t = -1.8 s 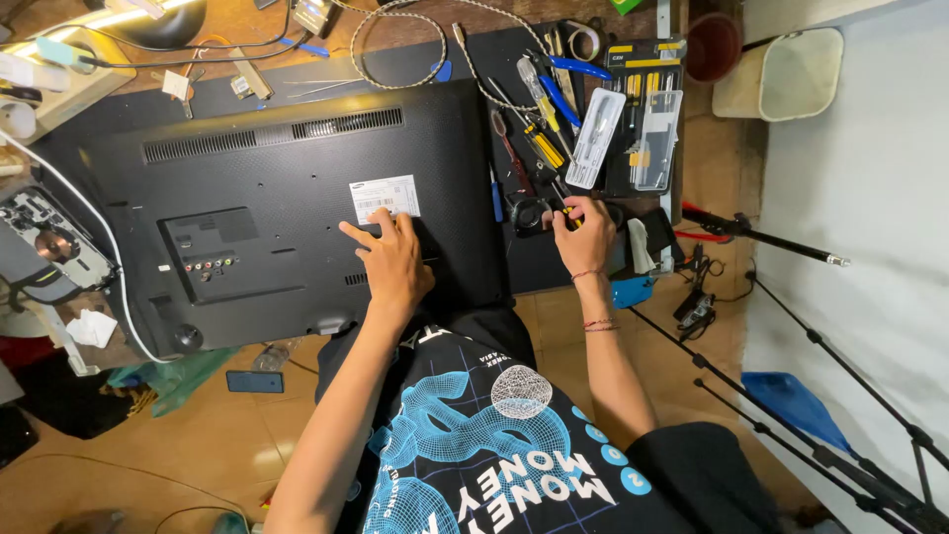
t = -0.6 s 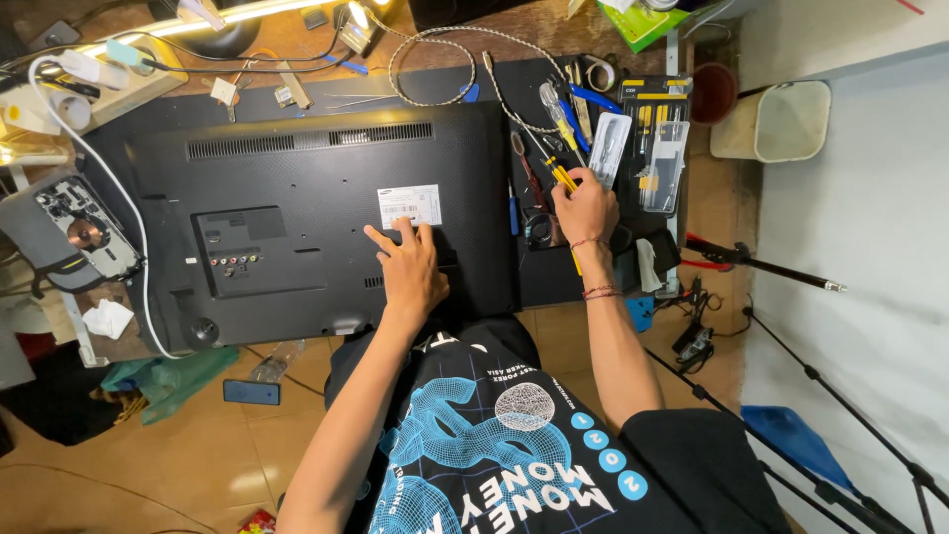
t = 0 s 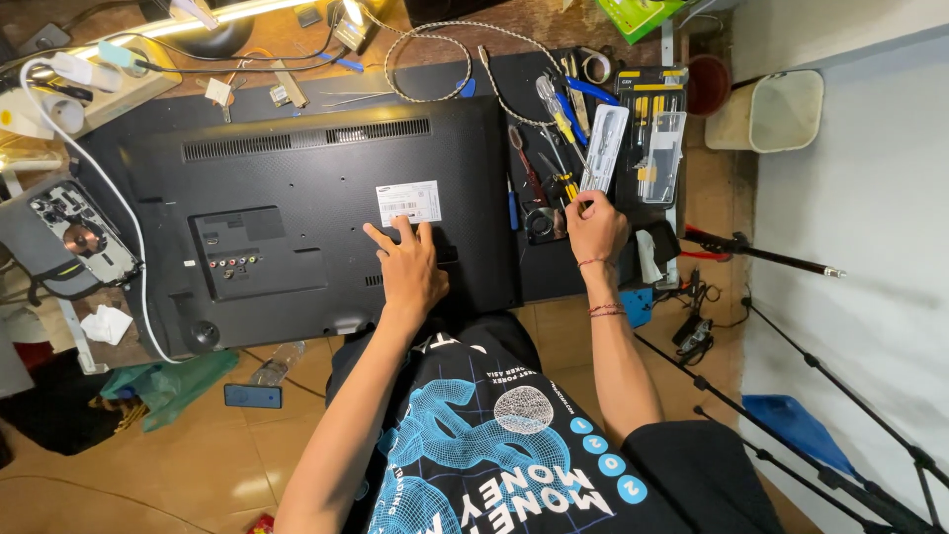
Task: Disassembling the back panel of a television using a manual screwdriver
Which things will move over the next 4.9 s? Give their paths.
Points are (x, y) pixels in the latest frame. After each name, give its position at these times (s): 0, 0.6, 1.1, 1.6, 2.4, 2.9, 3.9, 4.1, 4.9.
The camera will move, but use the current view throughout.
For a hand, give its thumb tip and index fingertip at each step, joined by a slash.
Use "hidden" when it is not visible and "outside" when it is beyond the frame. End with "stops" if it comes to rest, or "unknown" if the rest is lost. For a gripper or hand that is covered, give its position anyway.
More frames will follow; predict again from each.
yellow and black screwdriver: (574, 247) (572, 240) (542, 285) (425, 329) (299, 311) (225, 349) (155, 379) (133, 386) (118, 388)
left hand: (429, 274)/(418, 241) (426, 274)/(419, 244) (414, 285)/(405, 261) (308, 319)/(300, 298) (153, 346)/(133, 315) (160, 355)/(131, 330) (126, 362)/(131, 348) (111, 359)/(132, 346) (117, 356)/(136, 347)
right hand: (576, 205)/(580, 206) (566, 247)/(577, 245) (534, 294)/(548, 294) (420, 337)/(431, 333) (303, 326)/(309, 311) (233, 361)/(239, 343) (166, 386)/(167, 370) (140, 392)/(146, 377) (127, 387)/(153, 369)

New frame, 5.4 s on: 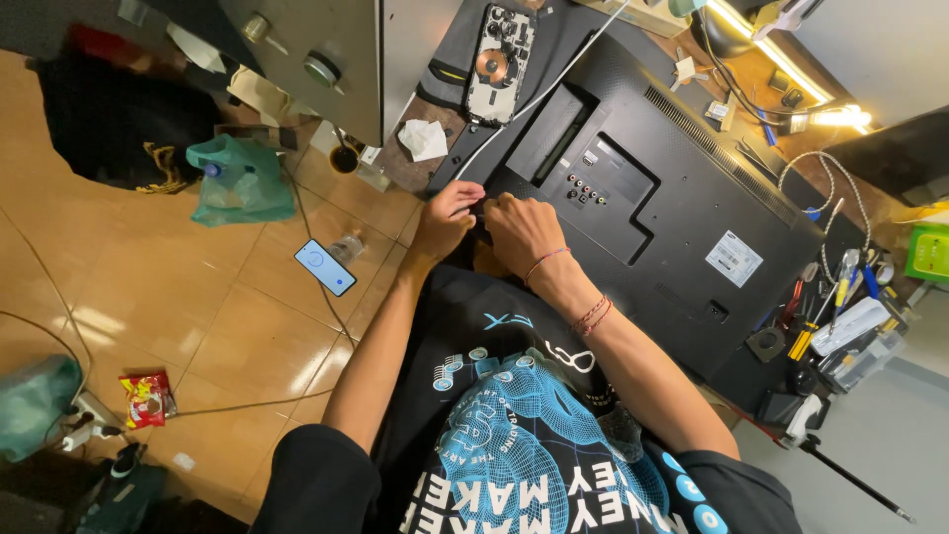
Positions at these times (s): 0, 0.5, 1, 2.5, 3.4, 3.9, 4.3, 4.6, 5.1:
yellow and black screwdriver: (480, 209) (467, 232) hidden hidden (480, 236) (474, 241) (474, 242) hidden hidden
left hand: (476, 220)/(480, 189) (485, 236)/(483, 232) (477, 221)/(483, 220) (469, 218)/(484, 210) (475, 231)/(493, 226) (473, 231)/(488, 222) (480, 226)/(485, 219) (478, 236)/(503, 221) (475, 225)/(503, 221)
right hand: (502, 228)/(501, 220) (487, 242)/(485, 218) (489, 227)/(506, 218) (475, 234)/(490, 223) (482, 248)/(495, 235) (480, 244)/(494, 233) (480, 242)/(494, 229) (475, 240)/(495, 236) (476, 231)/(493, 229)

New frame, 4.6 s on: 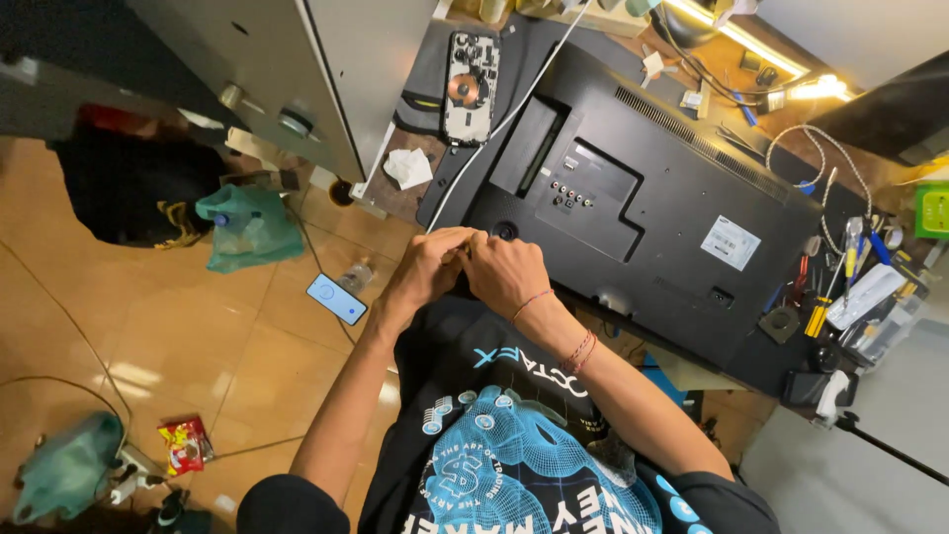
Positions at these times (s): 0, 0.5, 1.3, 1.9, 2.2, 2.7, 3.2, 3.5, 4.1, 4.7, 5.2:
yellow and black screwdriver: hidden hidden (467, 228) (490, 232) (487, 236) (474, 239) (479, 242) (480, 240) (475, 252) (475, 247) (478, 241)
left hand: (466, 255)/(488, 238) (463, 245)/(489, 238) (472, 230)/(478, 228) (488, 235)/(494, 228) (491, 241)/(503, 233) (483, 253)/(491, 246) (476, 245)/(489, 244) (476, 250)/(491, 244) (476, 258)/(481, 251) (477, 257)/(475, 239) (477, 249)/(469, 231)
right hand: (466, 259)/(485, 252) (467, 250)/(483, 245) (468, 236)/(481, 231) (482, 240)/(501, 238) (503, 252)/(504, 241) (486, 239)/(480, 235) (486, 248)/(480, 238) (481, 251)/(481, 245) (483, 260)/(479, 249) (473, 255)/(485, 247) (475, 246)/(487, 237)

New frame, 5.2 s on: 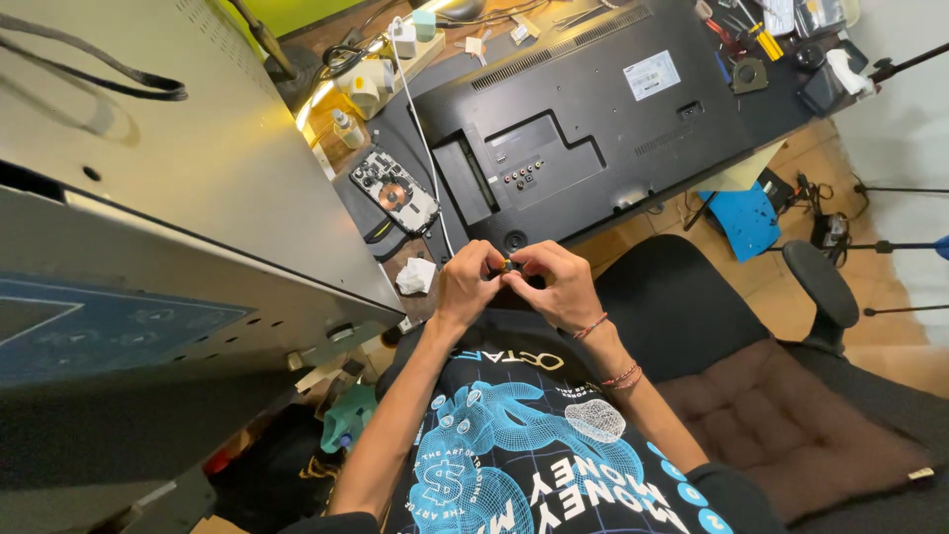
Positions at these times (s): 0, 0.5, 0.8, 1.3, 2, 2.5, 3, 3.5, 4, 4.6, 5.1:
yellow and black screwdriver: (509, 267) (512, 266) (515, 264) (528, 264) (526, 269) (513, 268) (517, 270) (507, 267) (507, 266) (519, 263) (517, 265)
left hand: (513, 271)/(497, 268) (515, 271)/(512, 258) (524, 272)/(524, 251) (519, 270)/(525, 255) (518, 272)/(523, 261) (509, 273)/(512, 260) (513, 274)/(511, 266) (505, 271)/(508, 262) (513, 269)/(506, 264) (519, 269)/(514, 260) (518, 274)/(504, 267)
right hand: (511, 272)/(512, 259) (515, 275)/(510, 257) (526, 268)/(517, 256) (530, 267)/(522, 253) (524, 268)/(518, 259) (514, 271)/(510, 259) (515, 271)/(509, 261) (508, 268)/(500, 258) (514, 264)/(502, 254) stops

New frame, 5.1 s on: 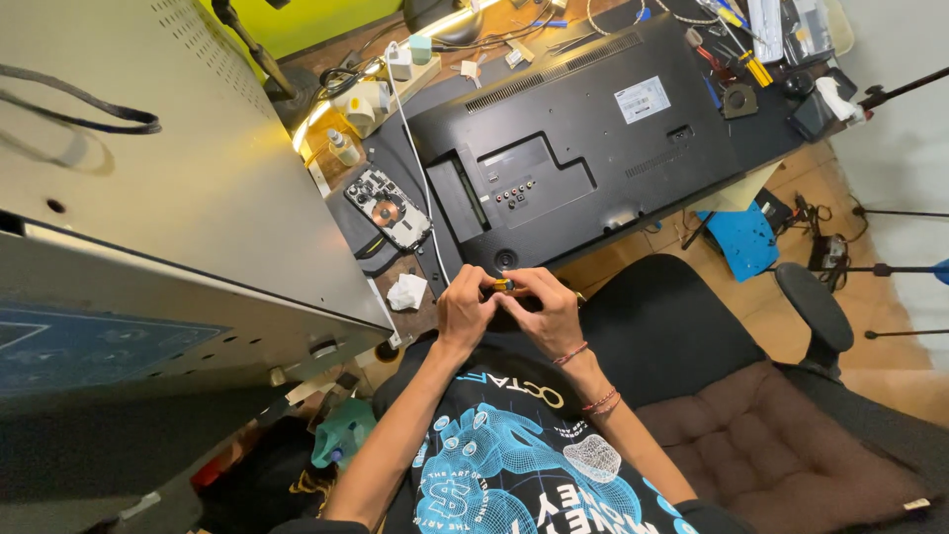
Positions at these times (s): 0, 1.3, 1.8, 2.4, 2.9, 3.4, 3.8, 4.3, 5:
left hand: (504, 293)/(489, 286) (504, 288)/(498, 287) (505, 285)/(499, 281) (467, 278)/(488, 254) (460, 284)/(474, 266) (461, 283)/(472, 266) (459, 283)/(469, 269) (458, 279)/(468, 266) (497, 294)/(503, 277)
right hand: (500, 291)/(502, 273) (509, 289)/(492, 280) (508, 280)/(499, 277) (503, 280)/(505, 263) (506, 278)/(512, 266) (503, 276)/(507, 268) (516, 284)/(515, 277) (517, 286)/(516, 280) (491, 288)/(482, 273)

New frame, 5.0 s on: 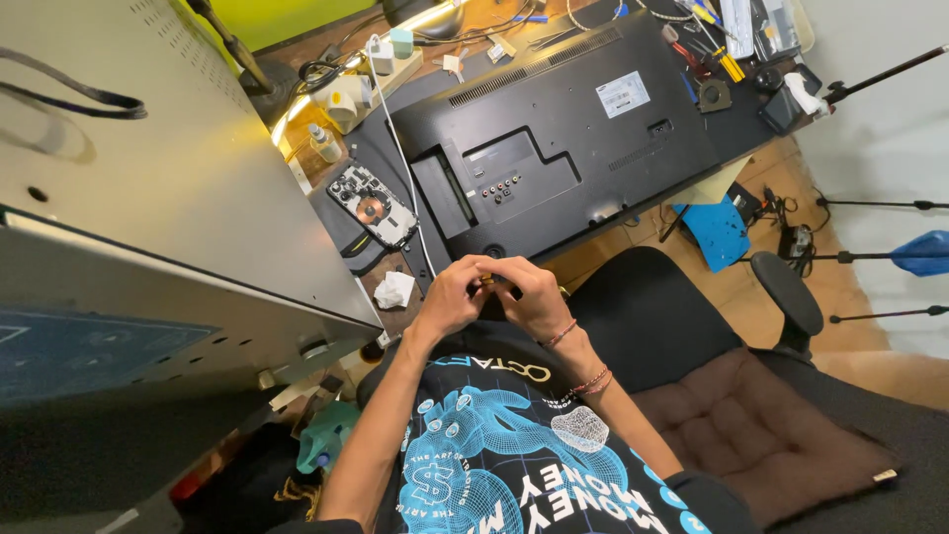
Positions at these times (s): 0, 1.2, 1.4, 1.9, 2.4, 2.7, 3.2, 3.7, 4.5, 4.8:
left hand: (491, 287)/(497, 270) (481, 283)/(485, 261) (468, 287)/(475, 267) (463, 291)/(469, 278) (462, 300)/(465, 283) (461, 301)/(464, 283) (453, 308)/(455, 290) stops
right hand: (487, 281)/(478, 266) (484, 272)/(482, 259) (492, 276)/(488, 262) (498, 275)/(497, 261) (499, 270)/(502, 258) (491, 276)/(491, 265) (494, 268)/(493, 258) (496, 281)/(493, 273) (493, 273)/(487, 265) (493, 265)/(502, 257)

